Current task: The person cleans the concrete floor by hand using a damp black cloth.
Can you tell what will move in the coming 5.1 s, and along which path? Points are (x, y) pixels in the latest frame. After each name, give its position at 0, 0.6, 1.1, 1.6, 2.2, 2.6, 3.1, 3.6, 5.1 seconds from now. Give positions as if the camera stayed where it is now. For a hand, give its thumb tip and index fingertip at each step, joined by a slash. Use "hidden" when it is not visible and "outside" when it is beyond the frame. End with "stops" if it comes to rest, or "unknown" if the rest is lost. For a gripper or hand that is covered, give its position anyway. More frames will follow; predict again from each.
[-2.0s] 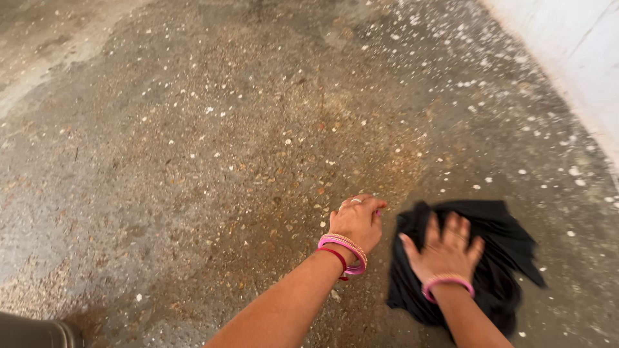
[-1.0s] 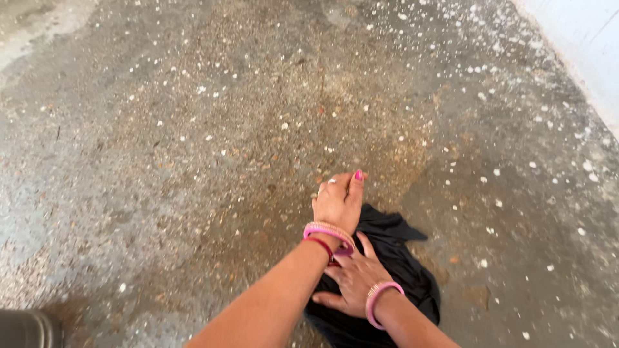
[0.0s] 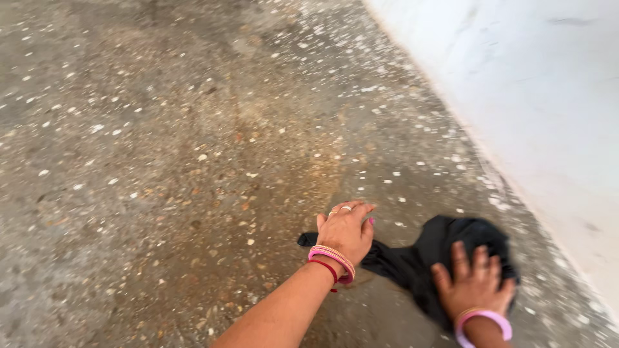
black cloth: (455, 269) (359, 277) (441, 222) (452, 178) (450, 166) (498, 208) (458, 242) (367, 270) (257, 248)
left hand: (368, 223)/(371, 210) (361, 228)/(364, 218) (379, 230)/(371, 204) (433, 182)/(411, 152) (410, 183)/(408, 181) (434, 257)/(443, 251) (380, 299)/(384, 293) (282, 272)/(286, 266) (114, 227)/(140, 229)
right hand: (437, 269)/(461, 243) (309, 294)/(323, 255) (419, 205)/(440, 181) (413, 156)/(429, 134) (437, 160)/(459, 137) (482, 220)/(516, 199) (423, 232)/(460, 216) (307, 290)/(311, 250) (169, 260)/(162, 236)

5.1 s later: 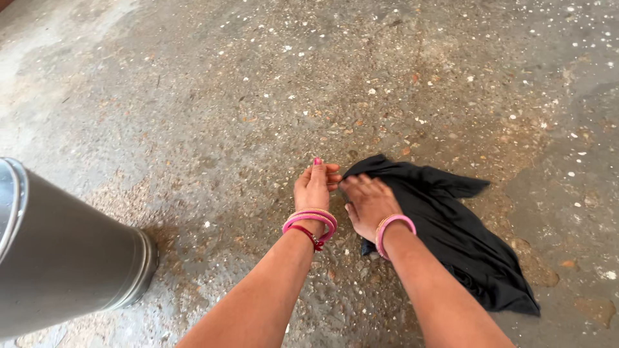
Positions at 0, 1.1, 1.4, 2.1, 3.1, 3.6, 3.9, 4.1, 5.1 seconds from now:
black cloth: (435, 230) (442, 286) outside outside outside outside outside outside outside
left hand: (318, 161)/(334, 170) (474, 322)/(435, 281) outside outside/(563, 328) outside outside outside outside outside
right hand: (348, 206)/(347, 183) (468, 286)/(448, 274) outside outside outside outside outside outside outside

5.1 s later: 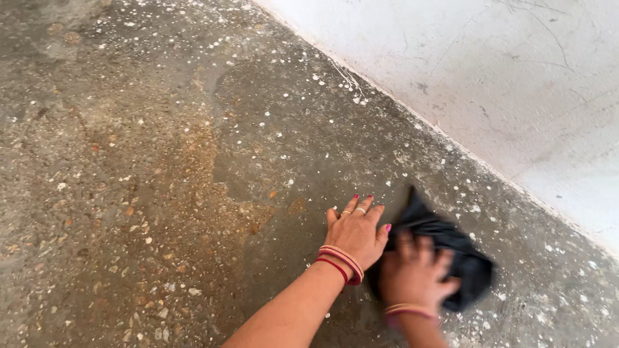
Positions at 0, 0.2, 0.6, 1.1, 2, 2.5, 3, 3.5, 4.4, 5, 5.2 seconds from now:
black cloth: (433, 259) (371, 239) (424, 225) (329, 231) (253, 220) (242, 273) (225, 309) (199, 300) (309, 155) (314, 117) (348, 107)
left hand: (385, 227)/(378, 207) (367, 221)/(357, 201) (331, 221)/(318, 197) (301, 220)/(289, 199) (203, 214)/(198, 205) (171, 225)/(170, 218) (161, 228)/(169, 223) (155, 239)/(163, 233) (203, 212)/(198, 196) (219, 157)/(206, 140) (221, 143)/(206, 128)
right hand: (388, 260)/(405, 233) (326, 257)/(344, 219) (399, 226)/(411, 203) (297, 243)/(303, 212) (230, 267)/(221, 243) (240, 295)/(217, 286) (236, 328)/(211, 324) (211, 329)/(191, 324) (291, 157)/(294, 136) (300, 115)/(307, 96) (327, 95)/(346, 81)

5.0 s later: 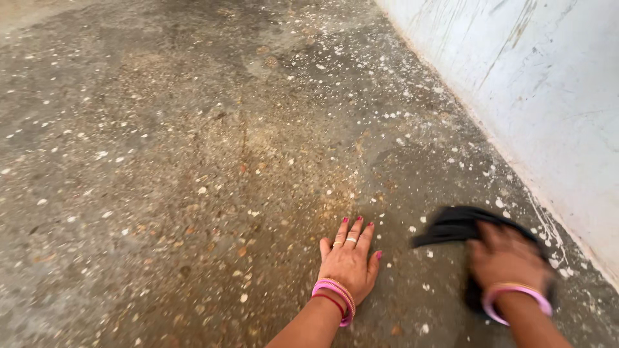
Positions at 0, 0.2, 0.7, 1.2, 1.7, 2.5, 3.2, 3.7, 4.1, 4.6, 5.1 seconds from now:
black cloth: (488, 251) (531, 256) (425, 208) (431, 137) (349, 156) (294, 251) (284, 274) (180, 277) (222, 318) (105, 344) (209, 346)
left hand: (376, 253)/(365, 223) (385, 239)/(371, 211) (375, 243)/(366, 215) (375, 221)/(365, 195) (367, 220)/(358, 194) (294, 257)/(292, 254) (330, 264)/(315, 233) (193, 243)/(160, 224) (267, 301)/(259, 268) (135, 313)/(107, 295) (246, 336)/(242, 302)
right hand: (473, 242)/(487, 222) (509, 230)/(538, 224) (414, 202)/(410, 183) (418, 130)/(427, 117) (330, 162)/(321, 144) (283, 305)/(257, 276) (331, 255)/(328, 237) (304, 252)/(303, 238) (278, 276)/(278, 261) (290, 285)/(290, 272) (277, 321)/(286, 272)

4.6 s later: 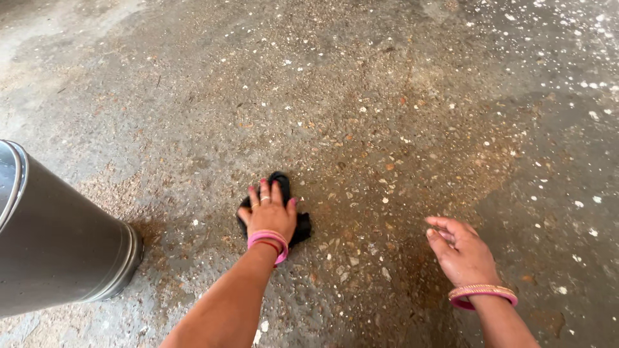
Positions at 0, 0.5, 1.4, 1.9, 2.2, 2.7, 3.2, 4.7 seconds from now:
black cloth: (273, 213) (346, 249) (271, 242) (373, 294) (411, 333) (411, 315) outside outside
left hand: (297, 199)/(280, 180) (380, 255)/(380, 228) (283, 229)/(258, 216) (399, 297)/(383, 261) outside/(450, 347) (472, 342)/(456, 292) outside outside
right hand: (430, 232)/(431, 222) (405, 258)/(423, 221) (405, 252)/(423, 219) (408, 250)/(422, 213) (448, 268)/(444, 234) (477, 291)/(467, 255) (484, 310)/(472, 274) outside

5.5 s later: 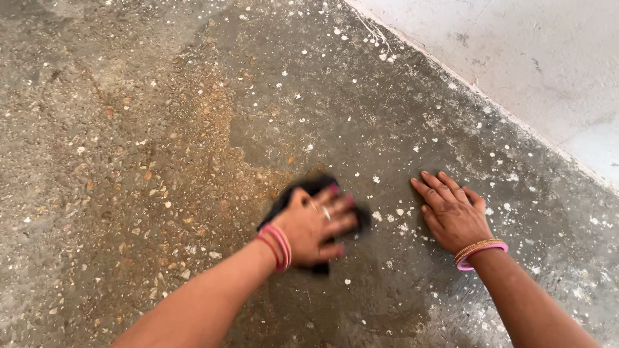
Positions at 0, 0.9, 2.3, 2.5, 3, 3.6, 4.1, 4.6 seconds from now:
black cloth: (314, 220) (354, 251) (355, 221) (330, 232) (357, 193) (324, 167) (323, 187) (311, 202)
left hand: (342, 249)/(352, 217) (320, 188)/(326, 179) (260, 173)/(269, 166) (258, 173)/(268, 166) (249, 173)/(259, 167) (223, 171)/(233, 164) (260, 178)/(250, 155) (298, 208)/(294, 185)
right hand: (426, 208)/(417, 181) (331, 258)/(323, 224) (324, 250)/(326, 206) (286, 262)/(280, 218) (332, 206)/(341, 168) (272, 191)/(279, 140) (298, 215)/(280, 178) (294, 253)/(285, 225)

